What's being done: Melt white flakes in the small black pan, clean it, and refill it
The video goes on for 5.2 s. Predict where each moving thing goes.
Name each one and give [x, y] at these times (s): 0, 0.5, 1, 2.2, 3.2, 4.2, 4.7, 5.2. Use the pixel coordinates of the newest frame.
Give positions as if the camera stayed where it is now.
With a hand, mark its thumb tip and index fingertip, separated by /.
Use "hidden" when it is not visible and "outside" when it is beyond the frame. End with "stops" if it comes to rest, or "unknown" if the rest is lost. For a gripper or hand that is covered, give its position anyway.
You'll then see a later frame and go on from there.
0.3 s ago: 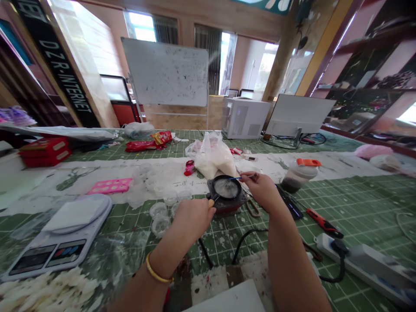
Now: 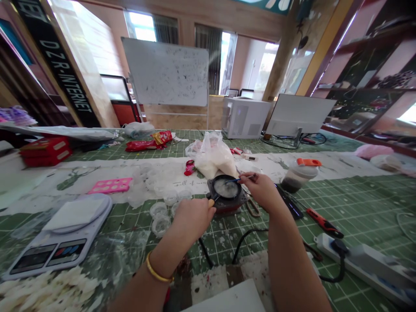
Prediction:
thin blue stirring stick: [238, 180] [232, 184] [244, 180] [240, 183] [247, 184] [243, 184] [234, 185] [240, 183]
right hand: [240, 178]/[237, 180] [238, 182]/[232, 181] [247, 179]/[244, 182] [242, 178]/[239, 183] [250, 180]/[248, 186] [243, 180]/[240, 183] [239, 183]/[235, 184] [243, 180]/[240, 183]

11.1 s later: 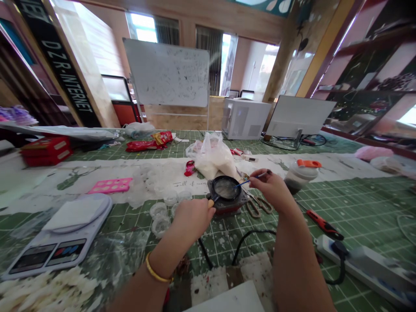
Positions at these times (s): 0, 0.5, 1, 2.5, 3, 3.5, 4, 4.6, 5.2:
thin blue stirring stick: [249, 181] [244, 181] [239, 182] [246, 186] [246, 189] [248, 185] [243, 180] [235, 183] [246, 190]
right hand: [249, 178]/[250, 178] [251, 176]/[249, 178] [246, 177]/[242, 179] [256, 179]/[251, 182] [255, 181]/[250, 184] [255, 179]/[252, 182] [248, 178]/[244, 180] [244, 180]/[239, 181] [256, 181]/[253, 185]

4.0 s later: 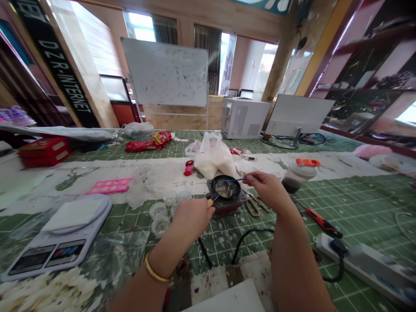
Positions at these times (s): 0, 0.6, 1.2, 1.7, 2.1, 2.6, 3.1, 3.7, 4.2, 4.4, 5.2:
thin blue stirring stick: [242, 179] [234, 183] [245, 189] [242, 184] [240, 182] [234, 183] [249, 178] [254, 175] [256, 180] [254, 179] [271, 180]
right hand: [247, 177]/[244, 179] [243, 180]/[238, 181] [255, 181]/[252, 184] [250, 179]/[245, 182] [248, 179]/[244, 180] [241, 182]/[237, 181] [257, 170]/[257, 173] [263, 168]/[265, 172] [266, 175]/[267, 178] [266, 173]/[266, 176] [289, 177]/[290, 179]

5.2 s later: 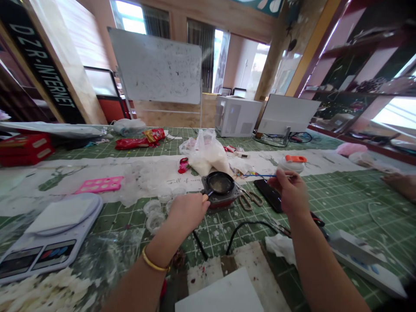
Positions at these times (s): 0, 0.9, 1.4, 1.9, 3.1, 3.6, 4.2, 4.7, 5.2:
small black pan with wooden handle: [220, 183] [221, 184] [221, 184] [221, 183] [187, 181] [142, 201] [115, 192] [111, 183] [106, 190]
thin blue stirring stick: [262, 175] [262, 259] stops
left hand: [208, 201]/[200, 206] [210, 200]/[199, 209] [208, 199]/[199, 208] [211, 198]/[200, 210] [169, 199]/[163, 217] [122, 227]/[119, 248] [94, 216]/[91, 235] [98, 201]/[93, 216] [98, 208]/[94, 223]
right hand: [279, 172]/[280, 174] [320, 228]/[315, 230] [319, 229]/[313, 230] unknown

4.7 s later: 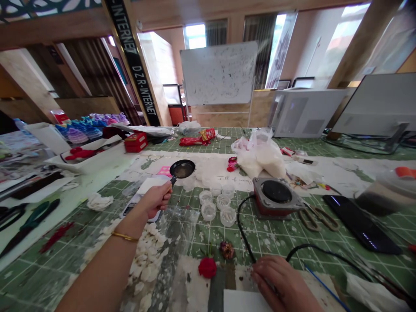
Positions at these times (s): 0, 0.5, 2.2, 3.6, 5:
small black pan with wooden handle: [182, 169] [179, 174] hidden [193, 175] [191, 174]
right hand: [260, 277]/[253, 277] [259, 277]/[252, 278] [259, 277]/[252, 280] [345, 253]/[337, 241] [323, 185]/[308, 183]

